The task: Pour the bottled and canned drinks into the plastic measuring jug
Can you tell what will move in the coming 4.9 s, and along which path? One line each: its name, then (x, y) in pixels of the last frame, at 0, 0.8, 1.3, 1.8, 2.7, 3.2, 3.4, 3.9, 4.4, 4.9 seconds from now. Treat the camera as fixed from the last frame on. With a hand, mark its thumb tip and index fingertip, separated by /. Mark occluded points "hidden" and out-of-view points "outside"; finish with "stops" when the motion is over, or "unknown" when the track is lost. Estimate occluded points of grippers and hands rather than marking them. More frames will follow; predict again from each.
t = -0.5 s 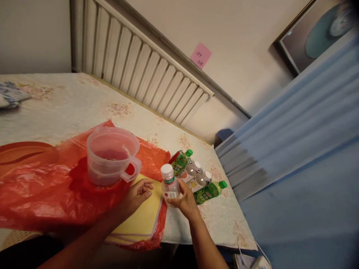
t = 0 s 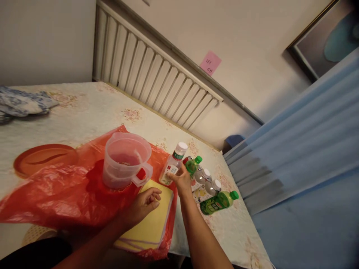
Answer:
clear bottle with green neck band: (172, 166) (172, 148) stops
green tea bottle: (218, 203) (218, 203) (218, 203) (218, 203) (218, 202) (217, 206) (201, 210) (177, 213) stops
green bottle cap: (234, 195) (234, 195) (234, 195) (234, 195) (235, 194) (236, 198) (209, 193) (165, 199) (156, 205) (157, 204)
left hand: (158, 202)/(161, 195) (154, 210)/(159, 200) (155, 210)/(161, 201) (157, 210)/(162, 202) (162, 205)/(164, 199) (163, 206)/(165, 200) (165, 206)/(167, 198) (164, 203)/(167, 190) (162, 202)/(156, 202) (159, 203)/(166, 199)
right hand: (168, 173)/(173, 161) (167, 152)/(172, 151) (166, 153)/(173, 150) (165, 158)/(173, 153) (212, 203)/(219, 203) (210, 204)/(215, 208) (199, 215)/(203, 207) (179, 223)/(177, 211) (175, 225)/(174, 212) (180, 226)/(177, 215)

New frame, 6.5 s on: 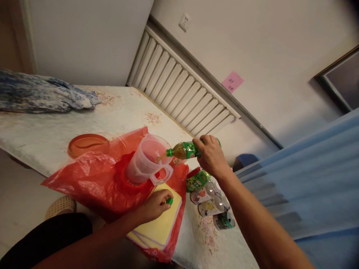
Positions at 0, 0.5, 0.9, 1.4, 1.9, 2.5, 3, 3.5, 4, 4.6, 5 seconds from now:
green tea bottle: (191, 150) (190, 143) (188, 141) (187, 141) (183, 153) (192, 206) (187, 209) (187, 211) (187, 210) (192, 208) (191, 170)
green bottle cap: (170, 201) (170, 201) (170, 201) (170, 201) (170, 200) (174, 195) (177, 197) (177, 199) (179, 196) (186, 190) (203, 157)
left hand: (167, 206)/(171, 201) (167, 206)/(172, 201) (167, 206)/(172, 201) (167, 206)/(172, 201) (168, 206)/(172, 201) (169, 199)/(172, 193) (170, 200)/(174, 195) (170, 203)/(176, 199) (173, 201)/(178, 194) (173, 199)/(174, 186) (171, 204)/(173, 198)
right hand: (201, 151)/(192, 141) (196, 141)/(185, 136) (190, 139)/(181, 136) (188, 139)/(180, 136) (192, 158)/(186, 144) (193, 217)/(191, 201) (186, 220)/(186, 205) (188, 221)/(186, 206) (185, 222)/(185, 206) (187, 215)/(188, 200) (183, 177)/(187, 172)

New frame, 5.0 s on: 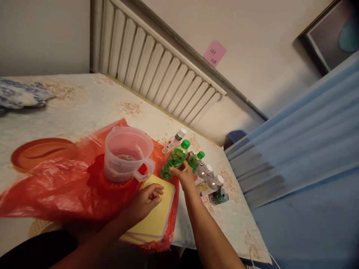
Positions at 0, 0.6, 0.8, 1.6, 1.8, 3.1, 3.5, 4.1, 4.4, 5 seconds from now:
green tea bottle: (174, 161) (159, 133) stops
green bottle cap: (186, 144) (164, 123) stops
clear bottle with yellow fruit label: (210, 185) (210, 185) (210, 185) (210, 185) (210, 185) (197, 196) (181, 203) (175, 207) stops
white bottle cap: (220, 180) (220, 180) (220, 180) (220, 180) (220, 180) (206, 186) (176, 191) (163, 198) (164, 200) (160, 200)
left hand: (160, 198)/(163, 191) (159, 201)/(163, 195) (159, 201)/(163, 196) (162, 201)/(165, 196) (163, 201)/(165, 195) (165, 200)/(168, 193) (166, 198)/(168, 181) (163, 199)/(164, 192) (162, 202)/(171, 192) (165, 203)/(167, 191)
right hand: (170, 168)/(174, 161) (153, 139)/(158, 135) (154, 139)/(159, 137) (164, 170)/(168, 161) (199, 196)/(203, 193) (192, 200)/(198, 194) (179, 209)/(181, 196) (176, 215)/(175, 200) stops

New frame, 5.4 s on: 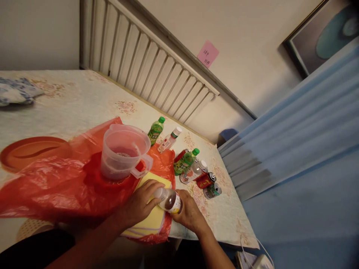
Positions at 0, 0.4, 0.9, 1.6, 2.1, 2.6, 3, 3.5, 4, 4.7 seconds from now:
clear bottle with yellow fruit label: (172, 202) (178, 191) (177, 160) (166, 141) (164, 136) (158, 133) (157, 132) (167, 149) (171, 194) (169, 194)
white bottle cap: (159, 194) (152, 189) (150, 191) (148, 191) (148, 191) (149, 191) (149, 191) (151, 189) (153, 187) (155, 188)
left hand: (159, 196)/(164, 187) (155, 191)/(155, 187) (154, 193)/(155, 189) (154, 193)/(154, 190) (154, 194)/(155, 190) (154, 194)/(155, 189) (154, 194)/(156, 188) (153, 193)/(158, 184) (155, 190)/(157, 181) (156, 192)/(161, 183)
right hand: (173, 210)/(171, 195) (177, 199)/(176, 185) (180, 168)/(178, 154) (177, 145)/(169, 132) (174, 135)/(164, 125) (164, 128)/(154, 123) (163, 128)/(153, 123) (170, 158)/(168, 145) (174, 201)/(172, 186) (172, 202)/(169, 186)

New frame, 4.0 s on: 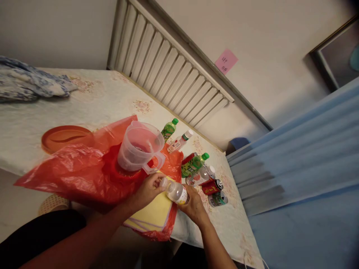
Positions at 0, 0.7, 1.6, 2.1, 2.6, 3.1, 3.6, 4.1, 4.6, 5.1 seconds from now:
clear bottle with yellow fruit label: (178, 194) (177, 193) (179, 170) (179, 152) stops
white bottle cap: (163, 183) (165, 184) (188, 156) (189, 144) stops
clear bottle with pink fruit label: (200, 176) (200, 176) (200, 176) (200, 176) (200, 176) (200, 176) (208, 171) (205, 178) (185, 194) (182, 196)
white bottle cap: (212, 170) (212, 170) (212, 170) (212, 170) (212, 170) (212, 170) (212, 169) (204, 173) (172, 187) (163, 188)
left hand: (163, 188)/(166, 178) (164, 189)/(169, 181) (163, 184)/(164, 177) (162, 190)/(165, 183) (163, 192)/(167, 186) (164, 192)/(167, 186) (164, 191)/(167, 186) (166, 191)/(169, 184) (169, 191)/(173, 179) (165, 192)/(161, 188)
right hand: (179, 201)/(179, 186) (178, 202)/(176, 186) (176, 176)/(180, 167) (175, 154)/(179, 153) (173, 156)/(177, 152) (197, 181)/(203, 181) (196, 173)/(202, 175) (192, 185)/(197, 180) (178, 208)/(176, 192) (176, 211)/(175, 196)

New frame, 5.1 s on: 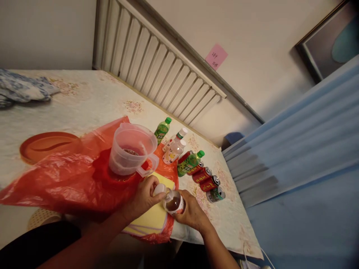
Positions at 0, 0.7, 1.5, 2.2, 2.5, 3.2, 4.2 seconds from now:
clear bottle with pink fruit label: (174, 203) (177, 160) (168, 138) (162, 131) (161, 135) (177, 182) (168, 193)
left hand: (162, 194)/(157, 190) (161, 191)/(156, 191) (158, 193)/(154, 191) (159, 192)/(154, 191) (159, 192)/(155, 191) (160, 187)/(160, 183) (159, 191)/(163, 182)
right hand: (174, 212)/(172, 197) (188, 169)/(181, 155) (181, 142)/(172, 130) (171, 133)/(160, 124) (173, 138)/(162, 126) (182, 188)/(180, 174) (173, 202)/(170, 186)

